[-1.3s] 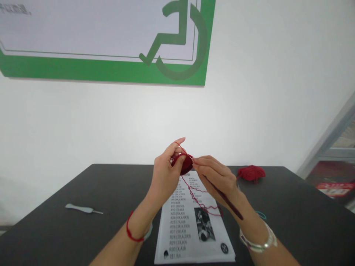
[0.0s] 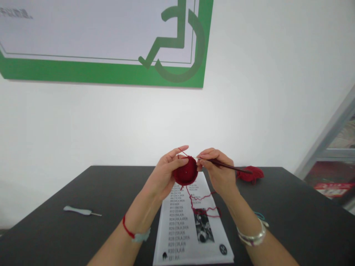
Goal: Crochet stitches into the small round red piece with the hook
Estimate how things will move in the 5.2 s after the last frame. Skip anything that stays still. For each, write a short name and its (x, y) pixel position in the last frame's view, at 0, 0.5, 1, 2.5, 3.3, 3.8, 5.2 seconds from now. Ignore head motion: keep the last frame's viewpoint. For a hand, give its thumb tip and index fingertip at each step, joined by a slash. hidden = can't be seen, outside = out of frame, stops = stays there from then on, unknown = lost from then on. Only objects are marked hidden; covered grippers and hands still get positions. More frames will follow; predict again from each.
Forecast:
small round red crochet piece: (186, 171) (181, 174) (178, 177) (188, 168) (187, 170) (185, 165) (186, 171)
crochet hook with dark wooden handle: (221, 165) (226, 167) (221, 162) (216, 188) (213, 186) (225, 175) (222, 168)
left hand: (191, 160)/(189, 147) (189, 164)/(191, 152) (189, 169)/(194, 160) (189, 158)/(185, 145) (194, 159)/(189, 142) (187, 156)/(187, 139) (191, 161)/(190, 146)
right hand: (199, 162)/(202, 162) (203, 166)/(205, 165) (204, 167)/(208, 167) (196, 168)/(191, 171) (196, 166)/(192, 169) (199, 163)/(199, 167) (199, 162)/(200, 163)

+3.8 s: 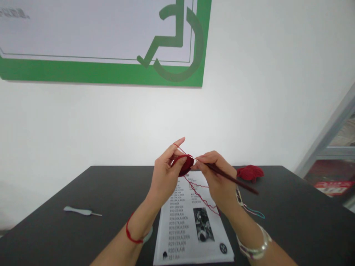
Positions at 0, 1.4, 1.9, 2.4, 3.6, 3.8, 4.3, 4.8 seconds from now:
small round red crochet piece: (184, 165) (185, 171) (180, 175) (179, 176) (186, 172) (187, 171) (188, 176) (186, 168)
crochet hook with dark wooden handle: (224, 174) (221, 167) (225, 166) (223, 162) (226, 172) (223, 175) (217, 184) (219, 166)
left hand: (186, 156)/(186, 139) (190, 161)/(189, 146) (188, 165)/(190, 149) (188, 168)/(192, 154) (191, 160)/(188, 149) (191, 159)/(187, 147) (194, 164)/(194, 151) (189, 157)/(184, 138)
right hand: (198, 163)/(198, 166) (198, 162)/(199, 163) (202, 165)/(205, 165) (203, 167)/(208, 165) (199, 165)/(201, 167) (198, 165)/(196, 168) (195, 168)/(191, 173) (198, 161)/(199, 163)

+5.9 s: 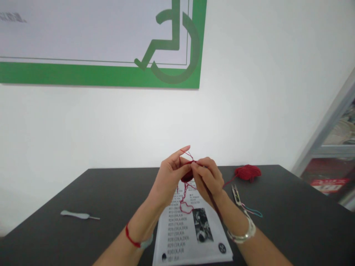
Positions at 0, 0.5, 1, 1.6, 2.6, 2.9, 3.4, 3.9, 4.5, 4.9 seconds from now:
small round red crochet piece: (187, 172) (180, 174) (176, 180) (185, 170) (184, 172) (184, 172) (183, 173) (181, 167) (186, 176) (183, 175)
crochet hook with dark wooden handle: (207, 189) (220, 167) (225, 167) (218, 161) (222, 178) (217, 183) (203, 188) (213, 187) (217, 180) (218, 166)
left hand: (196, 164)/(192, 147) (188, 163)/(187, 149) (186, 170)/(191, 157) (191, 162)/(189, 150) (190, 161)/(184, 144) (190, 160)/(183, 144) (192, 162)/(187, 146) (183, 159)/(179, 138) (195, 166)/(189, 143) (191, 165)/(189, 147)
right hand: (194, 167)/(191, 171) (196, 165)/(199, 162) (202, 169)/(206, 169) (198, 158)/(202, 159) (197, 166)/(197, 170) (193, 167)/(192, 171) (191, 170)/(187, 175) (194, 169)/(191, 174) (194, 166)/(194, 170) (196, 164)/(199, 166)

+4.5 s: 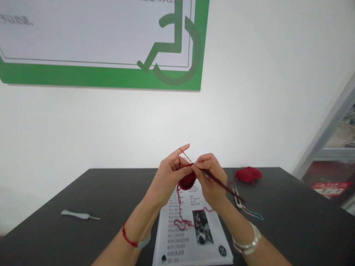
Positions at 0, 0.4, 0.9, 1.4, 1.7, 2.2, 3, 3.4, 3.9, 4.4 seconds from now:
small round red crochet piece: (187, 177) (184, 176) (176, 179) (186, 176) (185, 175) stops
crochet hook with dark wooden handle: (217, 182) (218, 167) (222, 169) (216, 161) (221, 164) (224, 174) (210, 203) (221, 181) (214, 180) (208, 185)
left hand: (196, 167)/(190, 145) (191, 166)/(190, 149) (186, 168)/(188, 153) (191, 167)/(190, 151) (193, 166)/(189, 151) (190, 163)/(186, 149) (189, 161)/(184, 149) (187, 161)/(182, 148) (191, 162)/(185, 147) (189, 160)/(180, 142)
right hand: (195, 167)/(195, 171) (197, 165)/(199, 167) (200, 168)/(203, 167) (202, 163)/(206, 163) (201, 161)/(205, 162) (199, 167)/(201, 169) (194, 173)/(190, 178) (197, 168)/(198, 171) (193, 167)/(192, 171) (192, 167)/(188, 170)

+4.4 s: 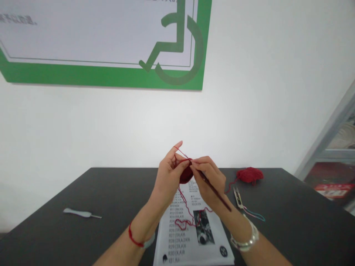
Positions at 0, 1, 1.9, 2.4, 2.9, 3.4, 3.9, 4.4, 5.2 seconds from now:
small round red crochet piece: (186, 172) (182, 166) (186, 175) (180, 176) (178, 179) (193, 178) (190, 177) (188, 177) (187, 173)
crochet hook with dark wooden handle: (210, 185) (223, 178) (220, 178) (224, 167) (220, 165) (219, 165) (219, 163) (224, 165) (214, 186)
left hand: (191, 159)/(182, 142) (183, 159)/(186, 143) (193, 163)/(190, 147) (188, 165)/(189, 150) (189, 169)/(192, 155) (197, 168)/(192, 148) (196, 165)/(190, 147) (194, 165)/(186, 145) (190, 161)/(182, 144)
right hand: (194, 167)/(190, 169) (198, 169)/(198, 173) (198, 168)/(198, 169) (204, 166)/(207, 166) (205, 167)/(208, 167) (197, 161)/(200, 161) (200, 163)/(204, 164) (203, 162)/(207, 165) (196, 171)/(196, 178)

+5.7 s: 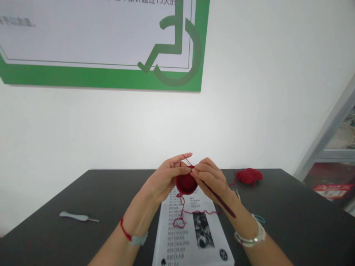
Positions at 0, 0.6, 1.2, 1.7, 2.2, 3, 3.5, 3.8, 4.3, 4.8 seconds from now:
small round red crochet piece: (186, 182) (183, 169) (182, 167) (183, 171) (186, 178) (180, 177) (177, 183) (178, 184) (190, 182) (194, 179)
crochet hook with dark wooden handle: (212, 192) (217, 170) (213, 191) (224, 167) (218, 173) (224, 171) (228, 173) (225, 169) (219, 171) (219, 169)
left hand: (193, 169)/(192, 154) (184, 161)/(180, 143) (180, 162)/(187, 146) (182, 165)/(191, 150) (193, 166)/(189, 150) (190, 166)/(187, 150) (188, 174)/(192, 159) (190, 176)/(194, 162) (197, 170)/(194, 154) (195, 162)/(193, 155)
right hand: (192, 175)/(191, 185) (197, 164)/(199, 170) (195, 172)/(197, 181) (199, 166)/(205, 170) (194, 166)/(198, 170) (200, 168)/(205, 169) (205, 175)/(212, 177) (206, 174)/(213, 174) (197, 165)/(198, 165) (200, 166)/(204, 164)

